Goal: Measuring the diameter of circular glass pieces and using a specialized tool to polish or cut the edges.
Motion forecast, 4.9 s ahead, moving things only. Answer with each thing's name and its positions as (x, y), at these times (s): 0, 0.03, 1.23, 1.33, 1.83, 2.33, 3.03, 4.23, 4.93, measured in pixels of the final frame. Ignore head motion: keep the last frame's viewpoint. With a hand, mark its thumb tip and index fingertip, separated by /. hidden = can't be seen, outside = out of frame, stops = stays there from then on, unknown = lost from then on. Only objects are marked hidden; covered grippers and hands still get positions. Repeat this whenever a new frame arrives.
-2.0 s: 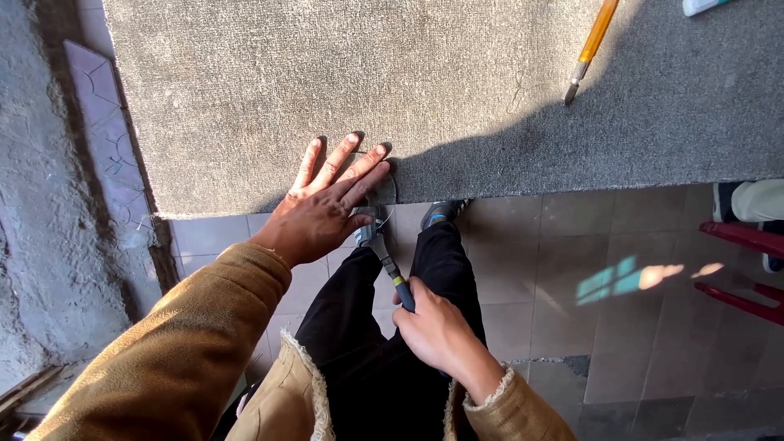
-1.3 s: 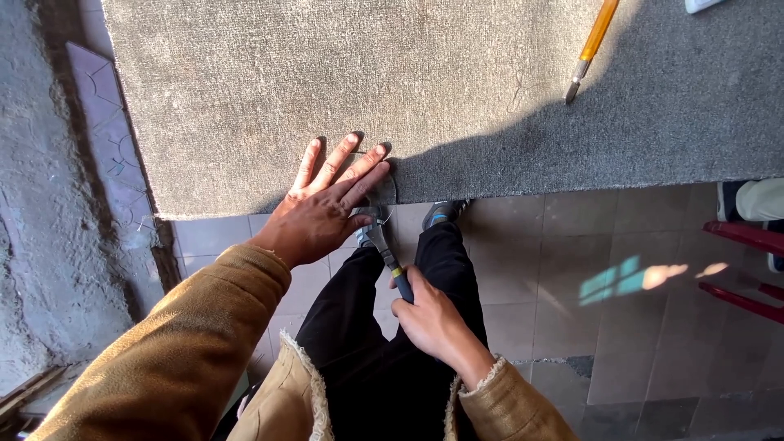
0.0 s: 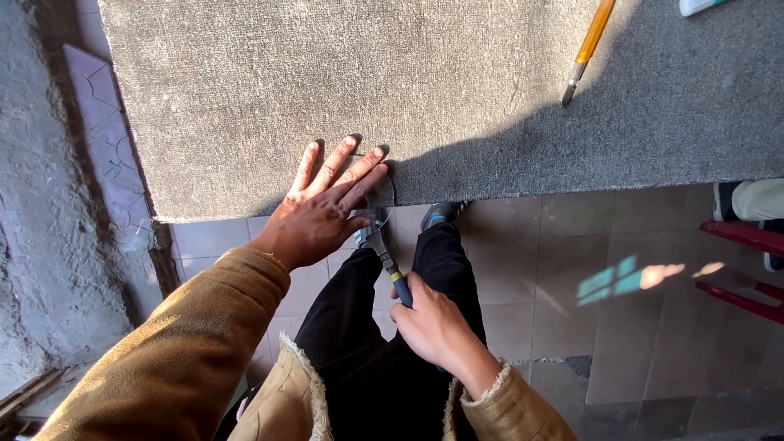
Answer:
clear round glass disc: (354, 195) (354, 196) (355, 196) (357, 194) (353, 182) (355, 176) hidden hidden outside
blue-handled pliers: (397, 279) (398, 282) (408, 288) (415, 288) (471, 302) (500, 311) outside outside outside
left hand: (373, 224)/(385, 166) (372, 224)/(385, 166) (371, 225)/(387, 168) (374, 220)/(383, 166) (331, 230)/(312, 234) (342, 180)/(337, 193) unknown
right hand: (402, 308)/(394, 303) (403, 311)/(394, 306) (412, 316)/(404, 304) (418, 314)/(414, 296) (467, 328)/(457, 318) (477, 320)/(487, 330) outside outside outside

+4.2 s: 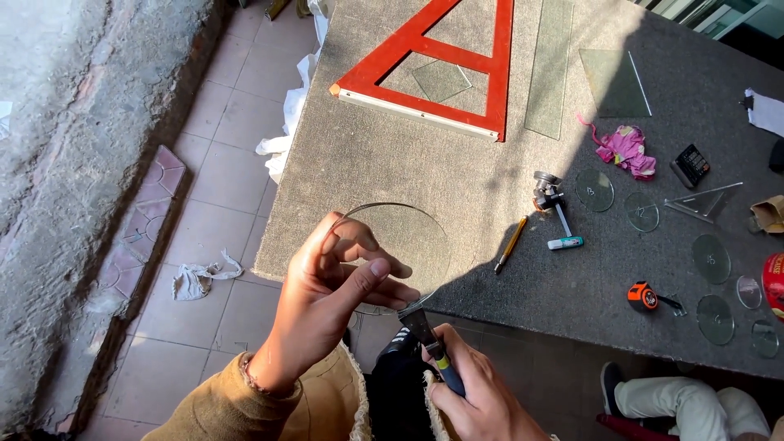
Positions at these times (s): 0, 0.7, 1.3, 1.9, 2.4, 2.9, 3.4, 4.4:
clear round glass disc: (387, 260) (185, 338) (80, 400) (107, 394) (60, 415) (46, 431) outside outside
blue-handled pliers: (443, 365) (337, 373) (296, 400) (308, 396) (291, 407) (291, 415) (279, 434) outside
left hand: (386, 261)/(369, 262) (180, 348)/(153, 362) (60, 412)/(55, 418) (91, 408)/(60, 410) (46, 432)/(28, 435) outside outside outside
right hand: (432, 378)/(425, 360) (348, 397)/(342, 382) (308, 423)/(269, 397) (331, 417)/(324, 409) (313, 430)/(284, 403) (313, 439)/(281, 396) outside/(266, 421) outside

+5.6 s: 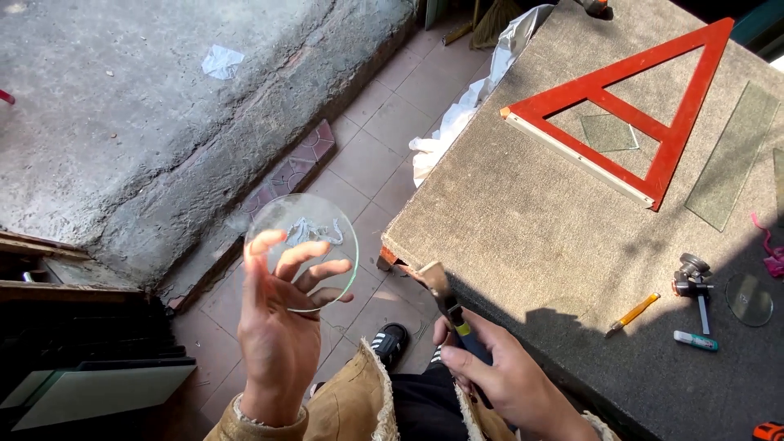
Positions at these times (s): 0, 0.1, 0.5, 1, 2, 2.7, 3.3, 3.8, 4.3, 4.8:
clear round glass disc: (303, 252) (320, 245) (354, 255) (356, 254) (317, 249) (327, 264) (310, 283) (317, 291) (316, 290) (324, 299)
blue-handled pliers: (464, 332) (463, 326) (479, 331) (443, 352) (424, 351) (441, 350) (438, 368) (438, 373) (435, 374) (431, 379)
left hand: (253, 259)/(280, 245) (282, 255)/(298, 237) (356, 266)/(331, 266) (356, 260)/(333, 265) (316, 258)/(290, 264) (331, 256)/(317, 258) (341, 261)/(321, 258) (347, 272)/(326, 270) (342, 274)/(321, 269) (346, 288)/(327, 274)
right hand: (441, 348)/(435, 347) (442, 337)/(445, 345) (457, 341)/(458, 344) (440, 375)/(417, 336) (426, 380)/(407, 358) (446, 370)/(425, 352) (441, 386)/(411, 356) (443, 395)/(418, 358) (446, 393)/(423, 372) (442, 403)/(412, 364)

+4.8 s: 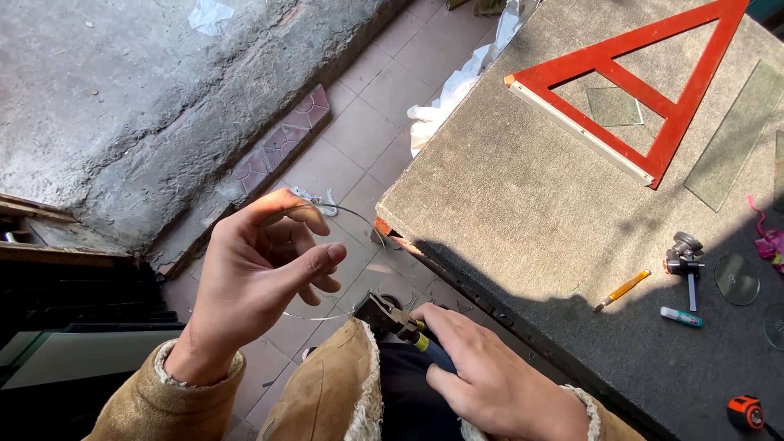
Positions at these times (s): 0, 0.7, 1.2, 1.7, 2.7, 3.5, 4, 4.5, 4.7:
clear round glass disc: (318, 261) (300, 254) (314, 259) (313, 257) (312, 251) (319, 239) (363, 227) (487, 245) (487, 252)
blue-handled pliers: (426, 345) (441, 338) (437, 350) (433, 344) (435, 341) (443, 330) (497, 330) (532, 366) (532, 399)
left hand: (342, 250)/(322, 235) (323, 238)/(299, 231) (333, 243)/(308, 236) (335, 243)/(311, 233) (327, 235)/(300, 231) (323, 218)/(300, 222) (362, 200)/(348, 207) (494, 241)/(473, 221) (493, 245)/(482, 229)
right hand: (436, 369)/(407, 330) (455, 366)/(433, 337) (452, 378)/(414, 336) (449, 372)/(419, 334) (457, 372)/(426, 346) (458, 360)/(435, 325) (496, 356)/(489, 347) (528, 384)/(513, 373) (523, 409)/(517, 399)

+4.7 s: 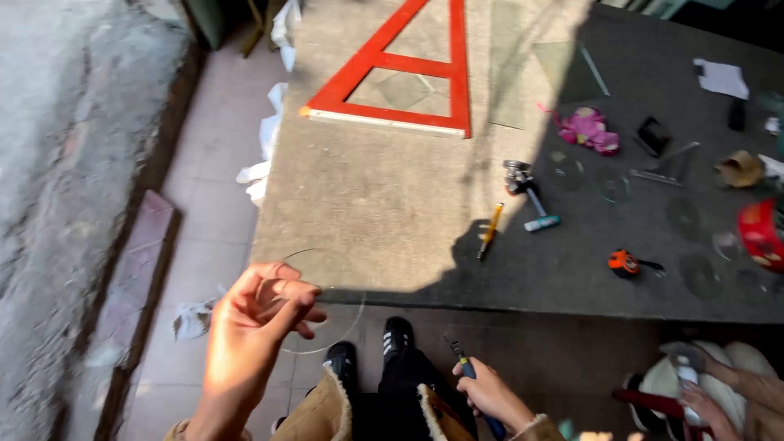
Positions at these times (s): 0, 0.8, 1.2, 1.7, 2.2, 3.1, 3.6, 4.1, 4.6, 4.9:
clear round glass disc: (312, 301) (501, 270) (516, 270) (547, 268) (542, 269) (512, 283) (564, 259) (586, 230) stops
blue-handled pliers: (468, 369) (575, 264) (584, 265) stops
orange and black tape measure: (624, 263) (624, 263) (621, 259) (586, 281) (582, 296) (624, 366) (670, 316) (684, 313) (686, 310) (691, 310)
left hand: (312, 294)/(298, 283) (496, 266)/(493, 260) (510, 274)/(511, 268) (573, 278)/(566, 275) (556, 271)/(548, 269) (515, 280)/(510, 266) (562, 255)/(557, 247) (583, 238)/(569, 226) (576, 218)/(573, 220) (569, 214)/(567, 219)
right hand: (464, 384)/(457, 378) (563, 276)/(574, 266) (604, 261)/(620, 247) (573, 288)/(588, 248) (567, 300)/(577, 274) (617, 355)/(612, 368) (664, 308)/(660, 312) (675, 303)/(673, 314) (678, 300)/(674, 307) (683, 298)/(680, 304)

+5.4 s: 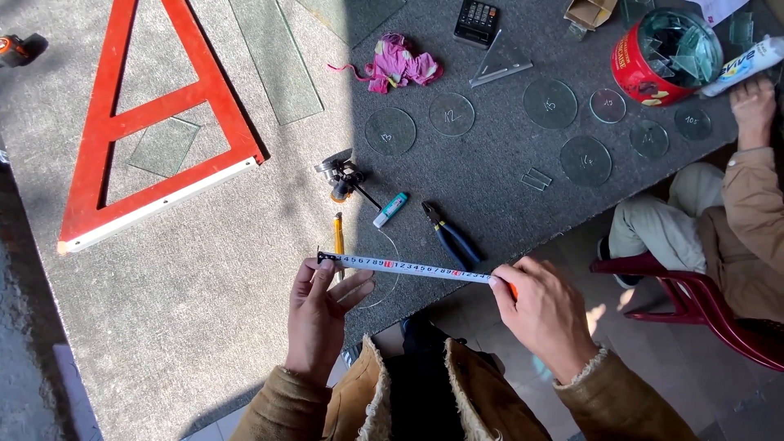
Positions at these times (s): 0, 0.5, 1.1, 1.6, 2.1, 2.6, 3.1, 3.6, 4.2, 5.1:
clear round glass disc: (360, 268) (375, 268) (379, 271) (402, 283) (345, 287) (310, 268) (298, 277) (297, 281) stops
orange and black tape measure: (511, 288) (492, 240) (455, 217) (415, 247) (467, 231) (513, 209) (491, 208) (495, 204) (506, 199) (514, 200)
left hand: (329, 264)/(332, 269) (367, 274)/(361, 273) (361, 283)/(360, 278) (379, 266)/(389, 266) (312, 276)/(320, 276) (276, 286)/(280, 279) (253, 293)/(255, 287) (241, 302)/(245, 300) (235, 314)/(239, 306) (239, 316)/(245, 304)
right hand: (496, 281)/(499, 284) (487, 228)/(494, 229) (448, 221)/(452, 211) (408, 282)/(402, 224) (446, 243)/(451, 233) (488, 209)/(490, 212) (466, 207)/(469, 206) (469, 196)/(473, 198) (477, 192)/(479, 191) (484, 190)/(485, 189)

